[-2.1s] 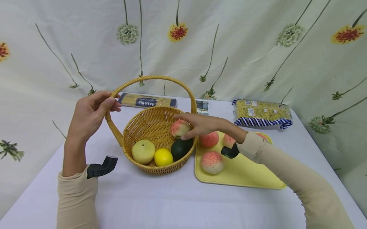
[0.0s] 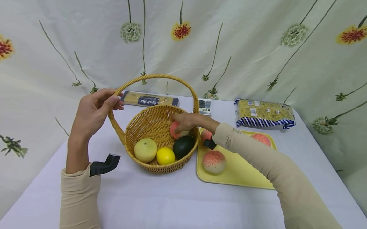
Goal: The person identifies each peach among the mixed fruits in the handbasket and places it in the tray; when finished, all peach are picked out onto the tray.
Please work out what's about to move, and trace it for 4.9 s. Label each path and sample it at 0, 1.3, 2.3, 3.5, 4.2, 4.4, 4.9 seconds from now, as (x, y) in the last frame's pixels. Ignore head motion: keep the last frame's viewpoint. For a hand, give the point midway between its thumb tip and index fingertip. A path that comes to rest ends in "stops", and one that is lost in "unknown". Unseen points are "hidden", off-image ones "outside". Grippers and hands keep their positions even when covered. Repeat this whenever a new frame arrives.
pink and cream peach: (178, 130) (175, 127) (168, 136) (176, 134) (187, 141) (189, 141) (204, 137)
right hand: (165, 126) (165, 125) (156, 134) (167, 132) (178, 140) (181, 140) (196, 136)

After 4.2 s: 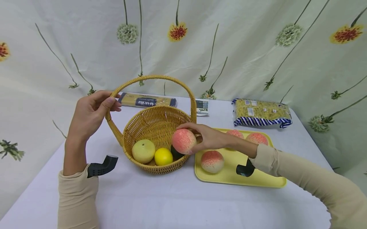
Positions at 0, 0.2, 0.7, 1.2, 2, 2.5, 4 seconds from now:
pink and cream peach: (184, 141) (186, 142) (201, 137) (223, 138) (236, 151) (238, 157) (238, 161)
right hand: (175, 140) (178, 141) (193, 136) (216, 136) (228, 149) (231, 155) (231, 159)

